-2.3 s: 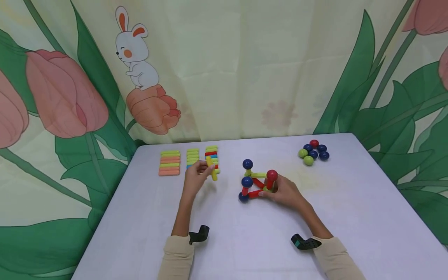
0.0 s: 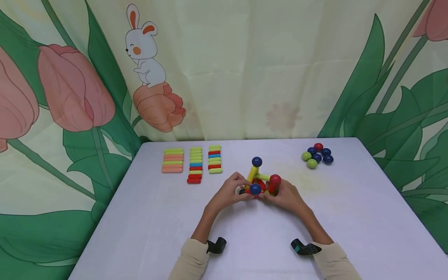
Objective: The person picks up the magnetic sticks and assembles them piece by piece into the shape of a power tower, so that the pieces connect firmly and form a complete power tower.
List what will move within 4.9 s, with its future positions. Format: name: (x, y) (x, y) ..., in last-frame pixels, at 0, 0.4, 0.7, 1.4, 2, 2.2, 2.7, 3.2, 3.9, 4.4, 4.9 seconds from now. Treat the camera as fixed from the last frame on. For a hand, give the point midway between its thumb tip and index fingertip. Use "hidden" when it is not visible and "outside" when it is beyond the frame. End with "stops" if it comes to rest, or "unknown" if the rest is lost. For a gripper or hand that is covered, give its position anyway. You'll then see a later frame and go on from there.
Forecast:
magnetic stick-and-ball tower: (260, 182) (258, 182) (253, 185) (248, 190) (248, 190) (248, 190) (248, 190) (247, 189) stops
left hand: (254, 192) (249, 187) (243, 185) (171, 173) (171, 177) (170, 178) (203, 185) (236, 207) (237, 179) (181, 171) (174, 180)
right hand: (267, 191) (265, 193) (261, 199) (262, 200) (264, 178) (265, 179) (263, 177) (260, 181) (261, 182) (259, 186) (255, 189)

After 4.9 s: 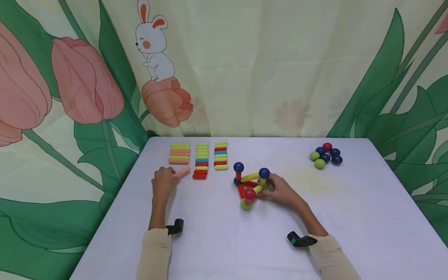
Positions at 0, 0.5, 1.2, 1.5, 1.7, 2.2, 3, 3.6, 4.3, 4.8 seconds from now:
long pink stick: (181, 173) (227, 181) (239, 181) (241, 180) (241, 180) (241, 180) (246, 171) stops
short red stick: (199, 177) (199, 177) (199, 177) (199, 177) (199, 177) (199, 177) (202, 177) (201, 180) (232, 168) (242, 167)
left hand: (179, 176) (233, 186) (244, 187) (246, 187) (246, 186) (234, 179) (205, 181) (204, 184) (233, 162) (247, 166)

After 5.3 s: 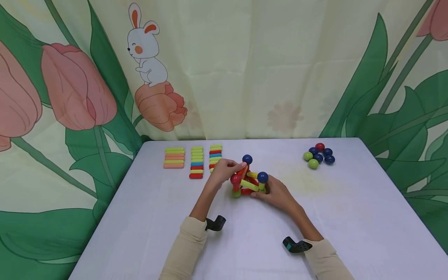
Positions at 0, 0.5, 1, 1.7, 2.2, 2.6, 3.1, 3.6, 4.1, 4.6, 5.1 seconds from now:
long pink stick: (244, 173) (244, 173) (244, 173) (244, 173) hidden hidden hidden hidden hidden hidden (242, 190)
short red stick: (242, 170) (242, 169) (242, 169) (242, 169) (242, 169) (242, 169) (242, 169) (244, 169) (243, 168) (242, 181) (244, 182)
short red stick: (196, 176) (196, 176) (197, 176) (210, 170) (236, 176) (248, 175) (250, 178) (250, 179) (250, 178) (256, 184) (257, 182)
short lime green stick: (197, 172) (197, 172) (197, 172) (197, 172) (197, 172) (197, 172) (197, 172) (197, 172) (199, 173) (216, 165) (240, 160)
left hand: (246, 167) (233, 163) (201, 175) (215, 172) (242, 172) (251, 176) (252, 179) (244, 173) (201, 175) (220, 166) (244, 162)
right hand: (257, 188) (258, 189) (261, 191) (267, 179) (267, 178) (267, 178) (268, 178) (262, 190) (262, 191) (266, 188) (265, 182)

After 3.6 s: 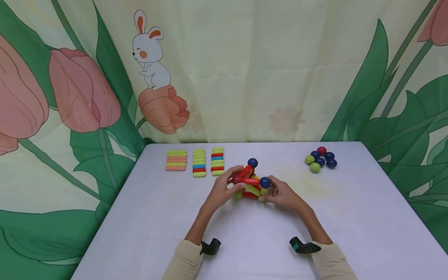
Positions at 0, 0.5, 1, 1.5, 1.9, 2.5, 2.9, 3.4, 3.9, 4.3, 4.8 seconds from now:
short red stick: (246, 171) (245, 171) (244, 183) (245, 185) (247, 186) (247, 186) (247, 186) (247, 186) (245, 184) (246, 178) (246, 178)
short red stick: (251, 181) (251, 180) (257, 186) stops
short lime green stick: (199, 174) (201, 175) (218, 167) (241, 163) (250, 170) (251, 175) (253, 175) (253, 175) (256, 176) stops
short lime green stick: (218, 173) (218, 173) (218, 173) (218, 173) (218, 173) (218, 173) (218, 173) (220, 172) (220, 175) (234, 157) (247, 158)
left hand: (246, 175) (203, 177) (222, 169) (246, 165) (253, 171) (255, 175) (255, 168) (228, 172) (222, 178) (237, 157) (250, 158)
right hand: (263, 192) (264, 194) (268, 191) (267, 185) (267, 175) (267, 175) (265, 186) (265, 190) stops

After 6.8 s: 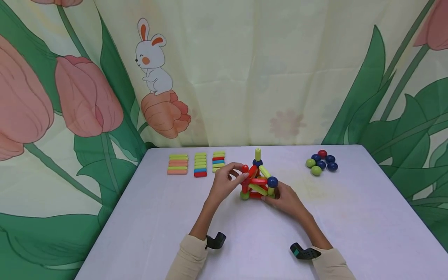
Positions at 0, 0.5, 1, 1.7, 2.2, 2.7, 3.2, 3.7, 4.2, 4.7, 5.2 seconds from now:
short red stick: (200, 174) (200, 174) (203, 175) (221, 166) (258, 169) (273, 172) (272, 174) (272, 174) (276, 174) stops
lime green ball: (316, 170) (316, 170) (316, 170) (316, 170) (316, 170) (316, 170) (316, 170) (316, 170) (312, 168) (308, 166) (269, 146)
left hand: (249, 171) (233, 168) (205, 176) (225, 167) (264, 170) (277, 175) (261, 172) (247, 172) (253, 180) stops
right hand: (267, 192) (267, 193) (267, 193) (267, 193) (266, 191) (267, 191) (266, 193) (299, 175) (319, 165) (309, 164) (271, 145)

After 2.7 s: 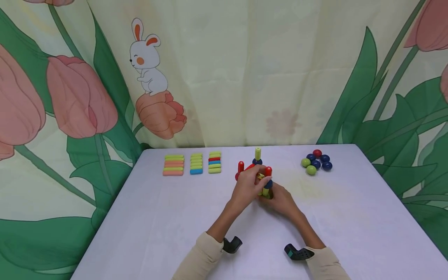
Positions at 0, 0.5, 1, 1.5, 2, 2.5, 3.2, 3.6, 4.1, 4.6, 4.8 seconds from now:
lime green ball: (311, 170) (311, 170) (311, 170) (307, 168) (303, 166) (264, 146) (255, 147) stops
lime green ball: (306, 163) (306, 163) (306, 163) (306, 163) (306, 163) (306, 163) (306, 163) (305, 163) (304, 163) (297, 166) (290, 164)
left hand: (272, 175) (256, 172) (243, 172) (248, 180) stops
right hand: (263, 191) (262, 192) (295, 174) (314, 164) (304, 164) (266, 145) (263, 144) (298, 149) (306, 162) (298, 166) (291, 164)

